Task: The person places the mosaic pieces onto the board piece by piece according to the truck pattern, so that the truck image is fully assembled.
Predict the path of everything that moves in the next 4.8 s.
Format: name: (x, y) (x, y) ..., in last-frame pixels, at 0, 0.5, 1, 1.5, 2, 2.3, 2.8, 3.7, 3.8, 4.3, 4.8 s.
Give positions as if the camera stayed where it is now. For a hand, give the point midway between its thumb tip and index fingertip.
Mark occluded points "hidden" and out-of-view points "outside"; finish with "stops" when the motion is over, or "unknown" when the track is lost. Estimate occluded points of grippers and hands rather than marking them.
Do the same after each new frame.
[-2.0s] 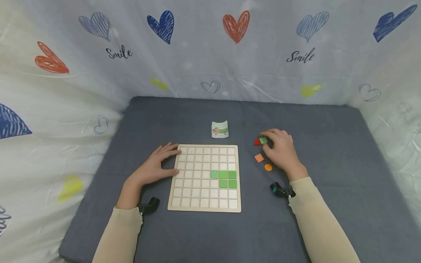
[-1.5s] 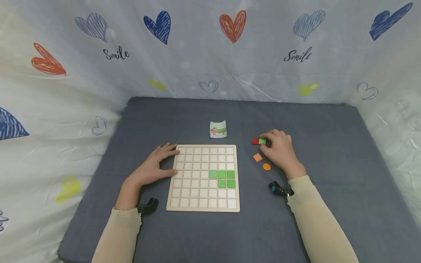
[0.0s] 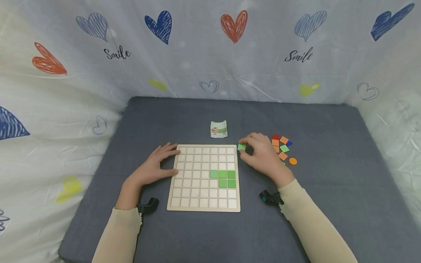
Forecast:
light green square tile: (241, 147) (223, 161) (210, 172) (206, 174) stops
right hand: (239, 148) (220, 163) (208, 173) (203, 177) (202, 176) (202, 176) (203, 174) (259, 152) (270, 149) (282, 149) (283, 149)

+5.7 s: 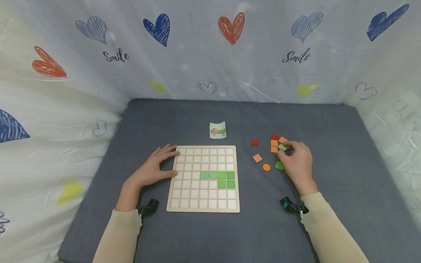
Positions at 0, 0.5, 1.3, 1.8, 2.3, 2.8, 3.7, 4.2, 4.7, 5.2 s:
light green square tile: (282, 147) (268, 150) (233, 169) (212, 179) (203, 184) stops
right hand: (282, 148) (267, 150) (231, 170) (210, 180) (201, 186) (201, 186) (219, 171) (246, 162) (270, 161) (279, 165)

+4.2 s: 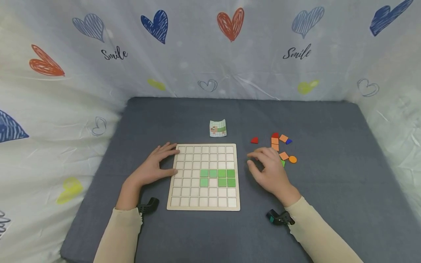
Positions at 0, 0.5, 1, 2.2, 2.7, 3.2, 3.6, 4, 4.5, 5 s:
green square tile: (283, 163) (283, 163) (280, 163) (280, 163) (277, 162) (263, 164) (244, 170) (224, 177) (212, 182) (213, 182)
right hand: (246, 160) (270, 159) (280, 163) (279, 165) (276, 163) (262, 165) (243, 170) (222, 178) (210, 182) (210, 182)

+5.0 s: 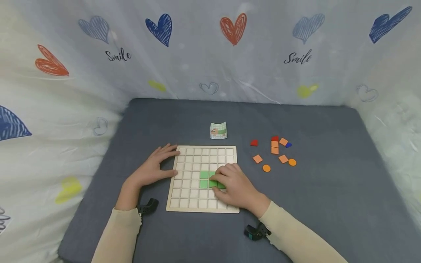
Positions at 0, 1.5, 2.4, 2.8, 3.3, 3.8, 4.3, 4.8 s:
orange square tile: (284, 142) hidden (283, 142) (283, 142) (282, 139) (269, 140) (240, 151) (213, 172)
right hand: (210, 184) (265, 142) (283, 141) (283, 142) (283, 140) (269, 141) (239, 153) (213, 174)

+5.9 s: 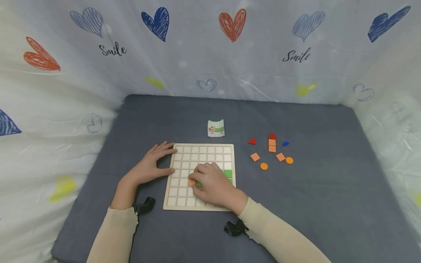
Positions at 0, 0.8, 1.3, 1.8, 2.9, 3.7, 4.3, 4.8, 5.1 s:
orange square tile: (255, 157) (255, 157) (255, 157) (255, 157) (255, 157) (252, 157) (251, 157) (251, 157) (243, 157)
right hand: (190, 183) (189, 184) (189, 183) (188, 183) (247, 156) (249, 157) (249, 157) (248, 157) (242, 157)

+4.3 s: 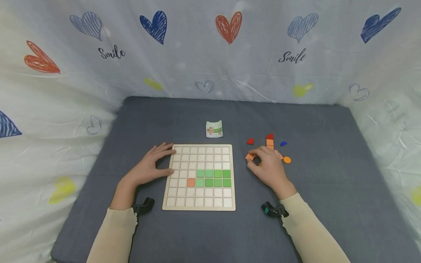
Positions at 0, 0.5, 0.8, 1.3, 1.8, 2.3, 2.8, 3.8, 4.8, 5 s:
orange square tile: (249, 157) (249, 157) (242, 157) (227, 162) (205, 165) (193, 171) stops
right hand: (247, 157) (246, 157) (240, 157) (223, 163) (203, 165) (190, 171) (188, 175) (189, 173) (191, 169) (193, 167)

